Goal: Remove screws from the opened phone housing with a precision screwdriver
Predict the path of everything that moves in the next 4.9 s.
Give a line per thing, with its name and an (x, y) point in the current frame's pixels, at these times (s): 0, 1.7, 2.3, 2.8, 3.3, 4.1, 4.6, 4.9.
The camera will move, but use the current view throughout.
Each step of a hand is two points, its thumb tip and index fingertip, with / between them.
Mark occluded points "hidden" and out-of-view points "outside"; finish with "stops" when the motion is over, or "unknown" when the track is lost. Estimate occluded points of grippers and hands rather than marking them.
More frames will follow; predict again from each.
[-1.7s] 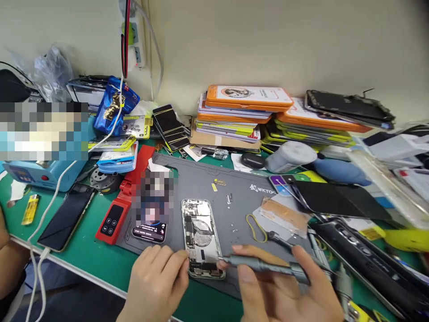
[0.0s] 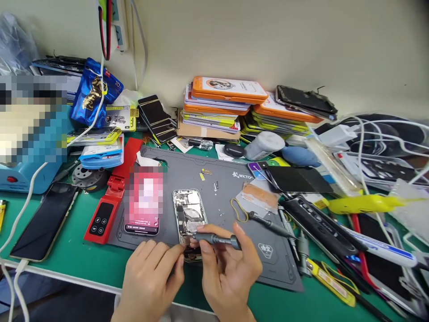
slim blue-gray precision screwdriver: (216, 239) (218, 237) (211, 238) (207, 239) (196, 240) (200, 240) (199, 243) (217, 245)
right hand: (207, 243)/(233, 226) (205, 240)/(235, 222) (202, 243)/(226, 223) (198, 243)/(213, 222) (192, 243)/(200, 229) (202, 250)/(210, 231) (193, 247)/(206, 232) (204, 247)/(226, 227)

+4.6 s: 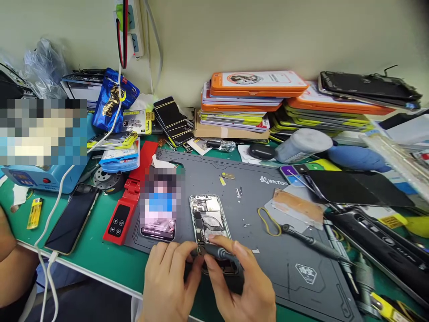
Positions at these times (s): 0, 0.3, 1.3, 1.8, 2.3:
slim blue-gray precision screwdriver: (220, 254) (242, 260) (235, 249) (239, 257) (323, 296)
left hand: (195, 255)/(197, 249) (195, 254)/(199, 252) (190, 252)/(195, 254) (195, 254)/(198, 249) (193, 257)/(197, 263)
right hand: (212, 257)/(228, 243) (226, 259)/(252, 241) (225, 254)/(245, 234) (225, 256)/(241, 237) (267, 274)/(348, 281)

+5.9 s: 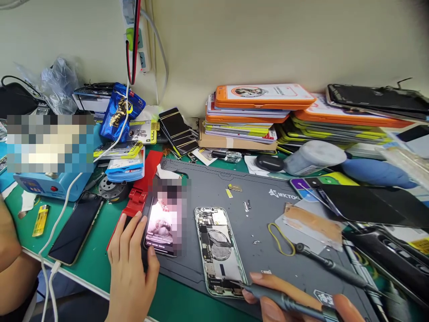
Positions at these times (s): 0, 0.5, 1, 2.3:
gray screwdriver with flared cap: (395, 304) (395, 304) (395, 304) outside
left hand: (146, 245)/(147, 220) (116, 287)/(140, 267) (185, 280)/(193, 298) (196, 278)/(205, 266)

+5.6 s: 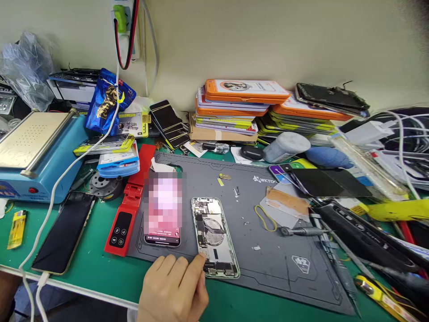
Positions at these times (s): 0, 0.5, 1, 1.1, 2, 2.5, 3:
gray screwdriver with flared cap: hidden hidden hidden (284, 252) (235, 260) (226, 263) (225, 265)

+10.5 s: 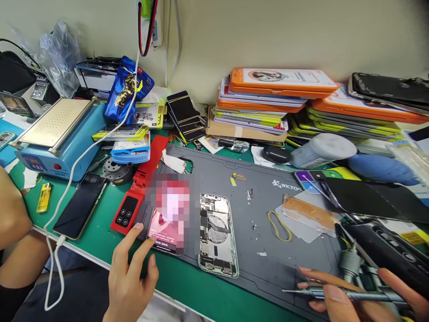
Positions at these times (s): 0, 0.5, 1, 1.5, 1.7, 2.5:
slim blue-gray precision screwdriver: hidden hidden hidden (265, 274) (248, 270) (226, 260)
left hand: (147, 250)/(153, 238) (145, 253)/(146, 238) (161, 262)/(173, 253) (156, 247)/(161, 242) (155, 242)/(161, 241) (152, 244)/(162, 241)

